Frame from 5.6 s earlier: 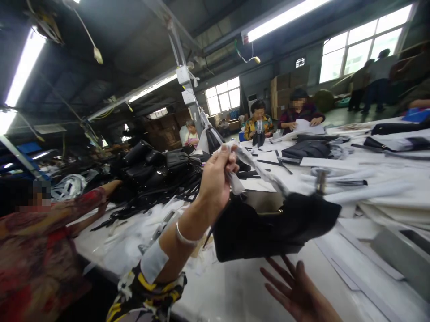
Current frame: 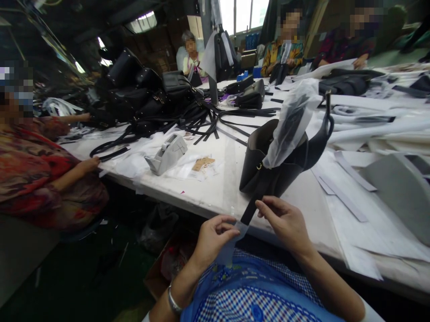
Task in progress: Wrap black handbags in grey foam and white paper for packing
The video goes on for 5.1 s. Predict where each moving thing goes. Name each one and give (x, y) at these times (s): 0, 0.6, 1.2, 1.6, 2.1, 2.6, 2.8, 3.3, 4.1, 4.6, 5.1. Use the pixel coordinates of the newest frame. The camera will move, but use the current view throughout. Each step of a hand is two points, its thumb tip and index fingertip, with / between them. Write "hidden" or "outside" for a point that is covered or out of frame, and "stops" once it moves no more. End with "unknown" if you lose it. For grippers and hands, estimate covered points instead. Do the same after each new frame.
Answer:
black handbag with wrapped handle: (281, 161) (279, 162) (278, 157) (280, 151) (278, 152) (276, 153) (277, 154) (275, 156) (277, 160) stops
small translucent plastic sleeve: (230, 242) (233, 245) (240, 230) (254, 197) (252, 194) (256, 187) (257, 183) (253, 191) (248, 185) stops
left hand: (241, 232)/(237, 222) (241, 230)/(238, 217) (247, 206)/(243, 200) (255, 180)/(253, 177) (251, 185)/(254, 187) (255, 188)/(257, 183) (254, 193)/(261, 185) (255, 210)/(260, 198) (253, 192)/(245, 187) stops
right hand: (257, 203)/(257, 205) (254, 203)/(254, 205) (263, 199)/(259, 196) (261, 188)/(256, 188) (258, 176)/(257, 185) (260, 174)/(261, 190) (264, 173)/(261, 190) (259, 175)/(263, 194) (401, 187)/(392, 177) outside outside

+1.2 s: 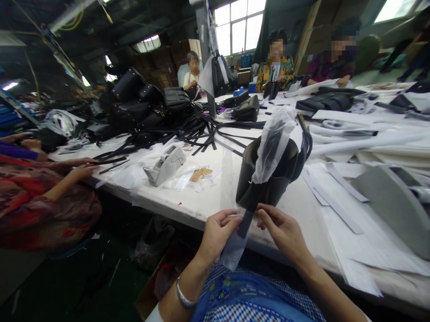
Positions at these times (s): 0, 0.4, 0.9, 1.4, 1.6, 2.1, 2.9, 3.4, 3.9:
small translucent plastic sleeve: (236, 243) (249, 208) (247, 205) (251, 198) (251, 194) (248, 203) (244, 197) stops
left hand: (242, 218)/(239, 212) (250, 191)/(248, 188) (246, 196)/(249, 198) (250, 200)/(252, 195) (249, 205)/(255, 197) (250, 222)/(254, 210) (248, 203)/(241, 198) stops
right hand: (258, 211)/(254, 208) (255, 199)/(251, 199) (252, 188)/(252, 197) (254, 185)/(256, 201) (258, 185)/(256, 202) (253, 187)/(258, 206) (385, 199)/(376, 189) outside outside

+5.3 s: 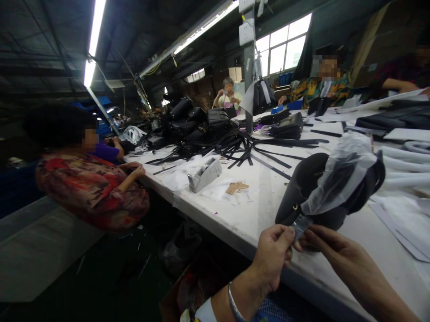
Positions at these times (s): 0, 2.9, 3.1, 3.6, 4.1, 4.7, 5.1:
black handbag with wrapped handle: (326, 197) (363, 214) (346, 221) (331, 210) (348, 212) (357, 211) (357, 211)
left hand: (294, 227)/(297, 241) (279, 218)/(262, 192) (304, 242)/(292, 212) (303, 243)/(291, 222) (321, 238)/(316, 227) (285, 225)/(295, 222) (223, 188)/(222, 184)
right hand: (305, 234)/(298, 232) outside (378, 96)/(364, 103) (332, 258)/(322, 249) (329, 258)/(331, 257) (323, 245)/(331, 257) (326, 248)/(339, 270)

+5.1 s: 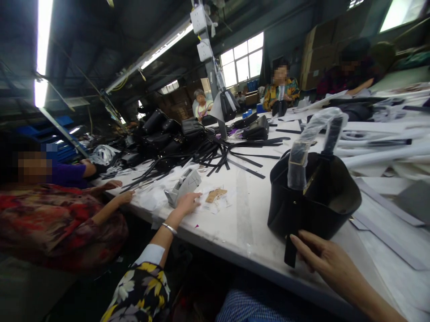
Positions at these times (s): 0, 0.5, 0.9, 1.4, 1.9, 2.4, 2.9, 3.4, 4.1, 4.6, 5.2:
black handbag with wrapped handle: (311, 199) (311, 199) (311, 199) (311, 199) (310, 198) (308, 198) (308, 198) (307, 189) (307, 186) (305, 181) (310, 185)
small translucent plastic sleeve: hidden hidden hidden (194, 180) (249, 253) (259, 266) (267, 270) (283, 226) (282, 218) (284, 211) (293, 210)
left hand: (202, 198)/(201, 194) (196, 184)/(197, 184) (198, 200)/(197, 195) (196, 179)/(194, 178) (255, 242)/(248, 237) (262, 259)/(254, 251) (268, 240)/(264, 236) (283, 205)/(278, 203) (280, 216)/(281, 217) (281, 208)/(282, 208) (291, 222)/(294, 213)
right hand: (291, 239)/(304, 257) (291, 242)/(302, 259) (291, 243)/(300, 257) (291, 243)/(301, 258) (288, 242)/(298, 262) (281, 238)/(283, 252) (284, 236)/(288, 254) (284, 213)/(285, 224) (286, 202)/(286, 214) (286, 197)/(287, 210) (292, 203)/(295, 218)

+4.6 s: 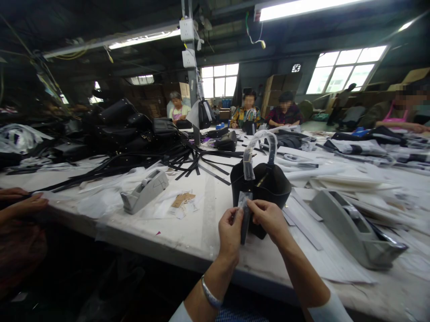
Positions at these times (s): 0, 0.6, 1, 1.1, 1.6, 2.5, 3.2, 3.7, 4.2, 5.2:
black handbag with wrapped handle: (261, 188) (265, 191) (264, 192) (263, 192) (264, 193) (259, 206) (265, 211) (265, 211) (266, 210) (266, 207)
small translucent plastic sleeve: (245, 213) (251, 212) (245, 214) (245, 217) (244, 227) (242, 221) (246, 229) (246, 228) (245, 233) (247, 234)
left hand: (243, 209)/(243, 210) (249, 222)/(252, 213) (244, 229)/(252, 224) (244, 234)/(254, 230) (246, 218)/(243, 222) (247, 229)/(238, 225) (252, 238)/(243, 234) (251, 238)/(241, 234) (247, 239)/(244, 233) (245, 237)/(246, 251)
right hand: (247, 200)/(247, 212) (251, 205)/(252, 218) (247, 207)/(248, 223) (248, 208)/(250, 224) (249, 208)/(248, 221) (283, 208)/(278, 207) (388, 220)/(379, 227) (400, 258)/(405, 265) (273, 242)/(270, 250) (251, 236)/(244, 238)

